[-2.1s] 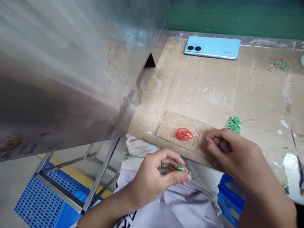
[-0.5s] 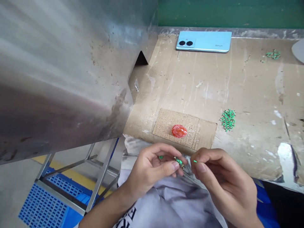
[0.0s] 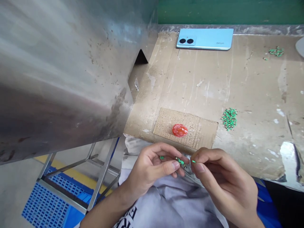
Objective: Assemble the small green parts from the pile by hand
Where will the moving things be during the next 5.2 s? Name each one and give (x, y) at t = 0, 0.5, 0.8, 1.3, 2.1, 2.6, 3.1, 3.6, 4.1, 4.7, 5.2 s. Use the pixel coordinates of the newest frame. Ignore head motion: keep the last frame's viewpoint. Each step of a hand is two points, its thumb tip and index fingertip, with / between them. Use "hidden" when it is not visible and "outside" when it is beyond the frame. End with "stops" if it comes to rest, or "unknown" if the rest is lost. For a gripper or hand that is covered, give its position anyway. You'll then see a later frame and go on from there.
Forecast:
small green pin: (193, 161) (194, 152) (187, 161) (185, 169) hidden hidden hidden hidden hidden hidden hidden
green and brass valve part: (181, 162) (182, 163) (182, 164) (183, 169) (184, 177) (186, 179) (185, 180) (185, 181) (189, 182) (187, 186) (190, 180)
left hand: (184, 164)/(180, 158) (185, 165)/(184, 156) (187, 167)/(181, 161) (193, 174)/(187, 165) (195, 185)/(187, 179) (197, 187)/(191, 181) (196, 185)/(188, 181) (197, 189)/(185, 183) (200, 194)/(185, 184) (189, 186)/(185, 190) (195, 189)/(197, 180)
right hand: (194, 163)/(195, 168) (193, 156)/(194, 157) (187, 163)/(188, 167) (186, 168)/(185, 173) (186, 176)/(185, 182) (186, 179)/(187, 186) (182, 182)/(187, 189) (184, 180)/(184, 189) (189, 187)/(188, 187) (191, 192)/(187, 195) (201, 183)/(193, 187)

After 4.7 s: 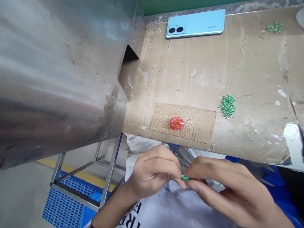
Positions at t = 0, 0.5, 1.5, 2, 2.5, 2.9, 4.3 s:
green and brass valve part: (185, 178) (188, 172) (185, 165) hidden hidden hidden hidden
green and brass valve part: hidden hidden (166, 161) (176, 164) (187, 167) (193, 169) (200, 173)
left hand: (186, 178)/(184, 182) (194, 180)/(194, 171) (187, 164)/(182, 165) (186, 172)/(197, 149) (192, 198)/(196, 133) (205, 198)/(198, 138) (201, 179)/(203, 185)
right hand: (190, 183)/(185, 187) (199, 174)/(190, 178) (191, 169)/(188, 168) unknown

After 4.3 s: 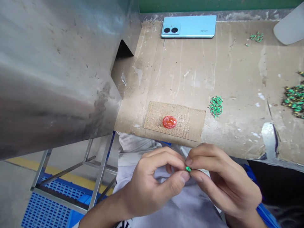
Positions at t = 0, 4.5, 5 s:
right hand: (190, 168)/(186, 169) (215, 110)/(214, 112) (222, 107)/(222, 110)

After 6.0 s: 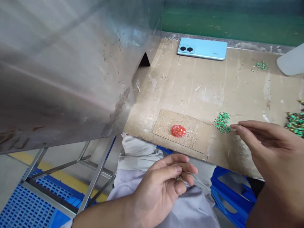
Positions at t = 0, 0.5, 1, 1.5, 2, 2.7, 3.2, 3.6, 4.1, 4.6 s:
handful of green and brass parts: (179, 177) (167, 163) (165, 165) (160, 166) (153, 155) (150, 153) (148, 153) (149, 154) (149, 155) (153, 157)
small green pin: (231, 127) (200, 149) (183, 158) (190, 132) (187, 133) (184, 135) (182, 136) (183, 134) (214, 132) (199, 126)
green and brass valve part: hidden hidden hidden (166, 152) (166, 150) (171, 156) (171, 153) (170, 152) (168, 155) (172, 155)
left hand: (184, 168)/(188, 161) (189, 157)/(194, 159) (183, 158)/(181, 177) (172, 155)/(178, 151) (168, 149)/(169, 151) (173, 149)/(170, 152) (170, 148)/(165, 153) (169, 146)/(166, 141) (174, 154)/(169, 151) (176, 153)/(174, 153)
right hand: (236, 127)/(238, 126) (200, 150)/(198, 150) (189, 165)/(186, 165) (196, 137)/(192, 139) (190, 136)/(188, 136) (187, 139)/(185, 139) (187, 138)/(185, 138) (187, 136)/(184, 137) (215, 136)/(213, 138) (203, 128)/(201, 130)

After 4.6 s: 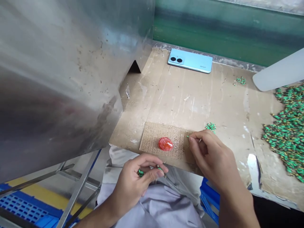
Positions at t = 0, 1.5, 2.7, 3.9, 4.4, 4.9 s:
handful of green and brass parts: (141, 172) (137, 179) (137, 182) (141, 191) (140, 189) (145, 171)
small green pin: (188, 137) (173, 172) (166, 181) hidden hidden hidden
green and brass valve part: (161, 170) (160, 174) (164, 183) (170, 186) (164, 180) hidden
left hand: (165, 168)/(162, 166) (161, 173)/(162, 170) (166, 180)/(167, 182) (171, 193)/(172, 186) (159, 176)/(169, 180) (153, 175)/(154, 168)
right hand: (191, 140)/(190, 142) (175, 175)/(175, 181) (166, 180)/(170, 187) (178, 192)/(173, 194) (172, 187)/(166, 190) (261, 139)/(268, 134)

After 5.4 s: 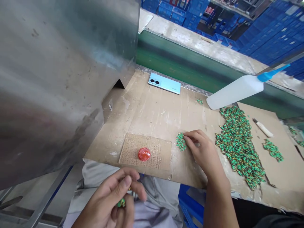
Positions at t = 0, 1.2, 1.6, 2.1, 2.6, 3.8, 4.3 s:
handful of green and brass parts: (121, 203) (139, 195) (132, 192) hidden hidden hidden hidden
small green pin: (184, 136) (156, 185) (152, 184) (150, 155) (150, 156) (162, 145) (161, 146)
left hand: (137, 174)/(138, 182) (152, 187)/(157, 197) (148, 187)/(153, 194) (132, 174)/(142, 165) stops
right hand: (185, 136)/(182, 136) (163, 188)/(156, 187) (158, 182)/(153, 186) (154, 158)/(150, 160) (155, 158)/(152, 161) (164, 147)/(164, 150) (163, 146)/(163, 149)

